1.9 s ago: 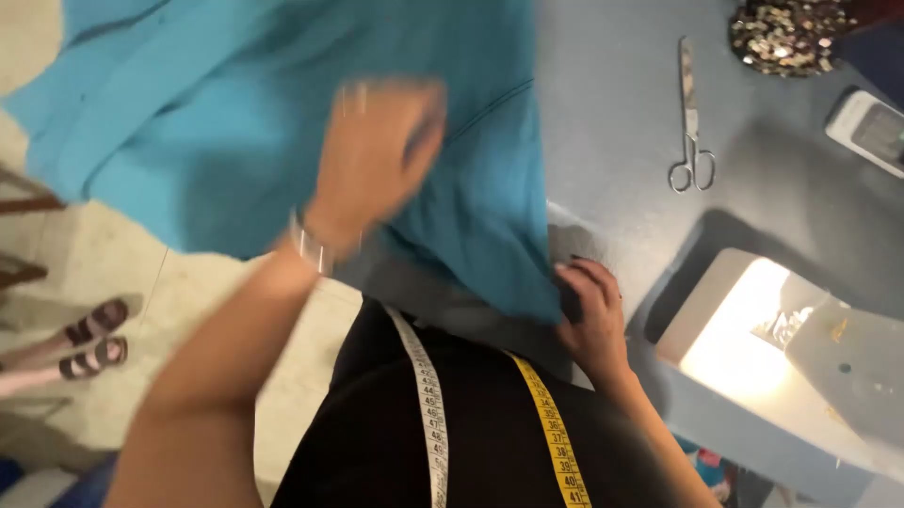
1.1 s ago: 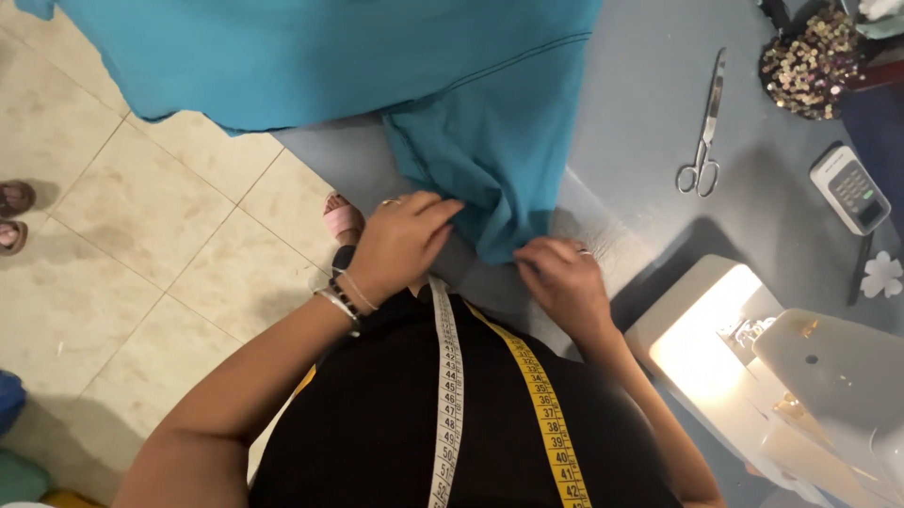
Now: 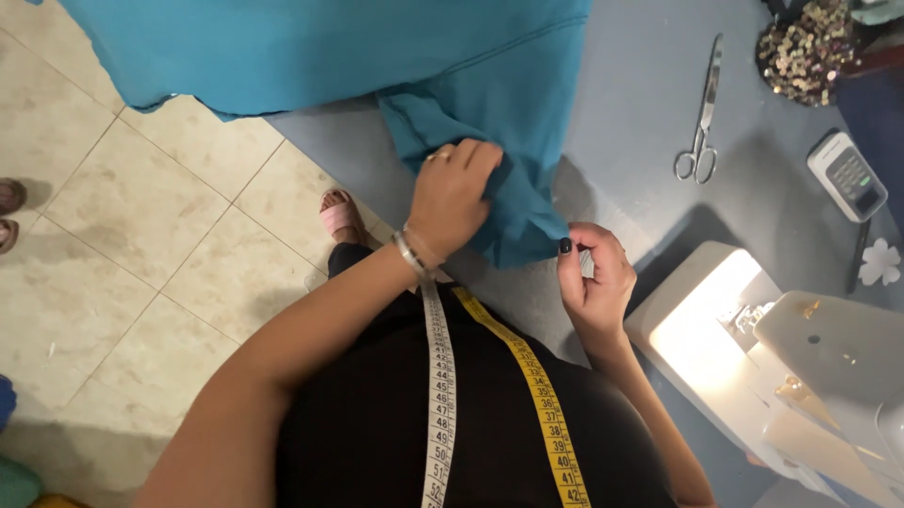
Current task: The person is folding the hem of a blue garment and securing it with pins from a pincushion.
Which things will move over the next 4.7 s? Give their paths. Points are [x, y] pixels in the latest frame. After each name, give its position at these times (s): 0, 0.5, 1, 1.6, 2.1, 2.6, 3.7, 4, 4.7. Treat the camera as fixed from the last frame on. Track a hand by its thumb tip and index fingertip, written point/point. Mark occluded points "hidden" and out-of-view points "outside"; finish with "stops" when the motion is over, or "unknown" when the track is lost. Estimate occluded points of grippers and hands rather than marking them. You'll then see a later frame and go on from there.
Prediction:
blue shirt: [374, 56] [393, 75] [406, 94] [404, 95] [397, 95] [380, 79] [398, 98] [397, 97] [350, 46]
left hand: [484, 188]/[493, 162] [422, 277]/[422, 259] [418, 249]/[426, 246] [398, 259]/[399, 262] [388, 258]/[394, 249] [382, 196]/[396, 205] [433, 230]/[441, 220] [404, 221]/[410, 222] [397, 241]/[400, 238]
right hand: [569, 238]/[567, 235] [533, 270]/[527, 261] [511, 271]/[517, 272] [537, 272]/[541, 270] [542, 272]/[539, 267] [558, 202]/[519, 203] [475, 247]/[480, 222] [546, 229]/[568, 213] [545, 249]/[557, 242]

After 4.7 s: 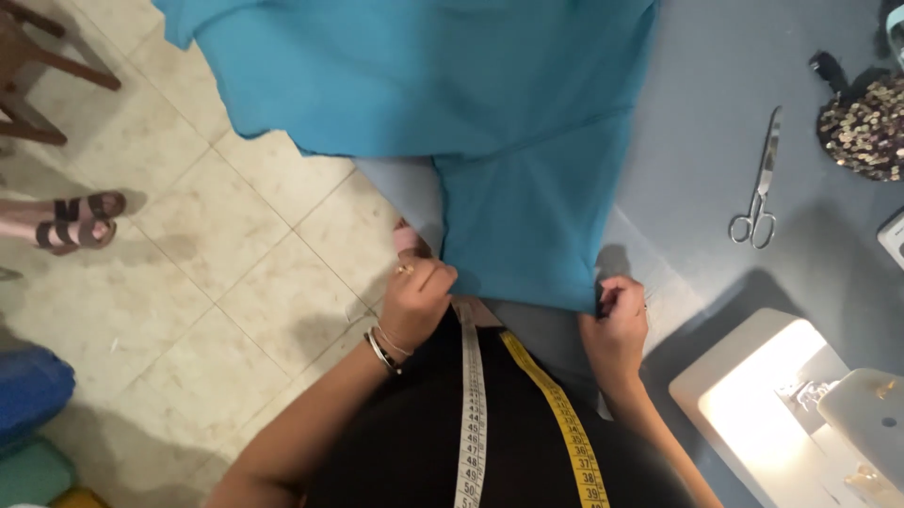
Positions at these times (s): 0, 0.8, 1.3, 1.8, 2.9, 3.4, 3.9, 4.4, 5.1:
blue shirt: [431, 99] [436, 104] [437, 113] [442, 117] [441, 84] [448, 80] [447, 77] [448, 64] [439, 91]
left hand: [450, 272]/[453, 271] [456, 262]/[463, 261] [455, 272]/[461, 262] [463, 258]/[477, 251] [500, 276]/[520, 235] [436, 170]/[422, 164] [449, 153]/[441, 144] [517, 224]/[535, 195] [489, 241]/[506, 199]
right hand: [592, 297]/[606, 291] [574, 294]/[576, 281] [591, 303]/[587, 284] [587, 288]/[595, 277] [532, 312]/[563, 250] [608, 172]/[641, 140] [501, 242]/[515, 183] [494, 249]/[511, 201] [556, 248]/[593, 199]

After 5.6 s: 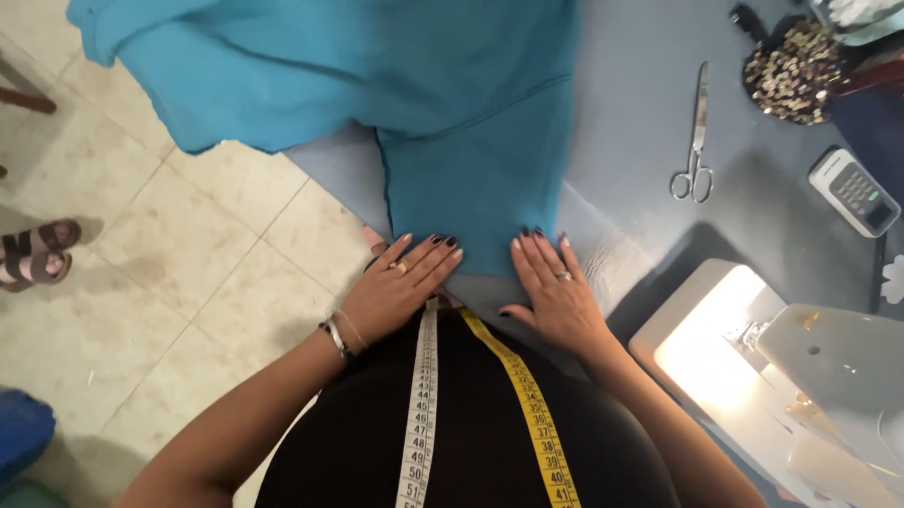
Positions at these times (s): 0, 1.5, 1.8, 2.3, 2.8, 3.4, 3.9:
blue shirt: [367, 82] [368, 70] [365, 71] [370, 96] [356, 59] [355, 23] [355, 23]
sequined heart pincushion: [791, 73] [791, 73] [791, 73] [791, 73] [791, 73] [791, 62] [791, 54]
left hand: [435, 282]/[460, 254] [406, 224]/[412, 211] [404, 219]/[411, 198] [455, 305]/[473, 272] [447, 298]/[480, 269] [440, 286]/[477, 270] [437, 274]/[475, 263]
right hand: [497, 312]/[512, 243] [548, 228]/[552, 209] [546, 237]/[549, 217] [503, 307]/[490, 273] [519, 328]/[528, 271] [814, 95]/[847, 68] [792, 80]/[794, 87]

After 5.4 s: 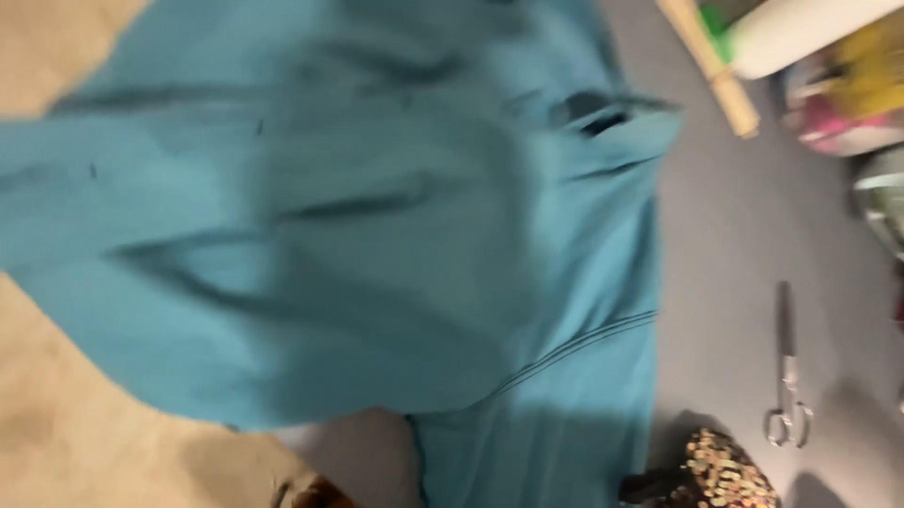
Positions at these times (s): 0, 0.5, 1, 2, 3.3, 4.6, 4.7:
blue shirt: [367, 226] [367, 226] [367, 226] [381, 287] [425, 314] [416, 295] [401, 287]

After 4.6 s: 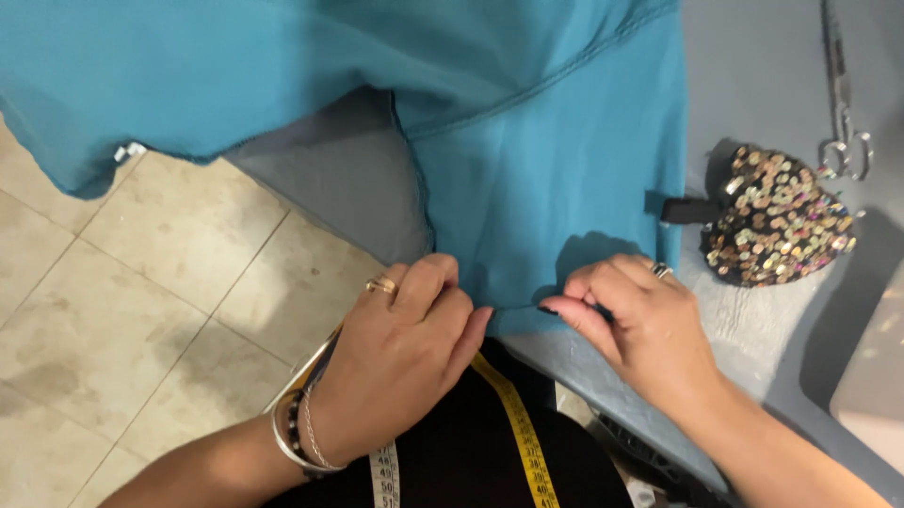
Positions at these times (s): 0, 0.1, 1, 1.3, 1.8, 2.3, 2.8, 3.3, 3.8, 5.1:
blue shirt: [403, 71] [383, 58] [432, 51] [439, 68] [442, 75] [418, 81] [409, 60] [407, 52] [410, 51] [465, 74]
sewing pin: hidden hidden hidden hidden hidden [543, 328] [562, 317] [557, 300] [566, 312] hidden
left hand: [487, 310]/[451, 322] [487, 308]/[451, 318] [507, 350]/[520, 328] [504, 365]/[530, 333] [505, 346]/[525, 339] [519, 356]/[502, 357] [531, 334]/[503, 353] [538, 347]/[505, 358] [526, 351]/[504, 354] [633, 336]/[651, 301]
right hand: [548, 312]/[575, 300] [548, 312]/[577, 301] [849, 259]/[849, 241] [804, 293]/[820, 275] [862, 280]/[877, 269] [584, 291]/[561, 283] [572, 305]/[560, 304] [560, 313]/[550, 303] [561, 328]/[559, 325] [704, 338]/[694, 305]

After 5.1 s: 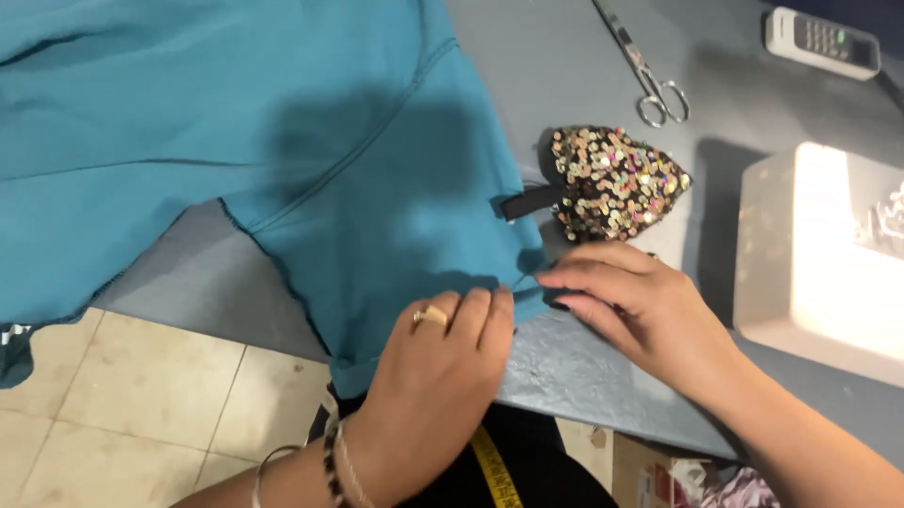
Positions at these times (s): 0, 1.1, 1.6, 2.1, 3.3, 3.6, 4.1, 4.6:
blue shirt: [268, 162] [292, 166] [293, 174] [278, 192] [274, 193] [278, 199] [299, 193] [295, 194]
left hand: [496, 330]/[503, 293] [490, 309]/[503, 309] [470, 314]/[494, 301] [448, 356]/[463, 322] [366, 379]/[361, 375] [449, 313]/[465, 309] [482, 314]/[463, 342] [440, 314]/[454, 343]
right hand: [563, 308]/[542, 283] [550, 287]/[555, 291] [541, 295]/[561, 286] [532, 326]/[504, 314] [515, 334]/[488, 307] [523, 313]/[500, 294] [535, 308]/[529, 301] [521, 301]/[538, 302]

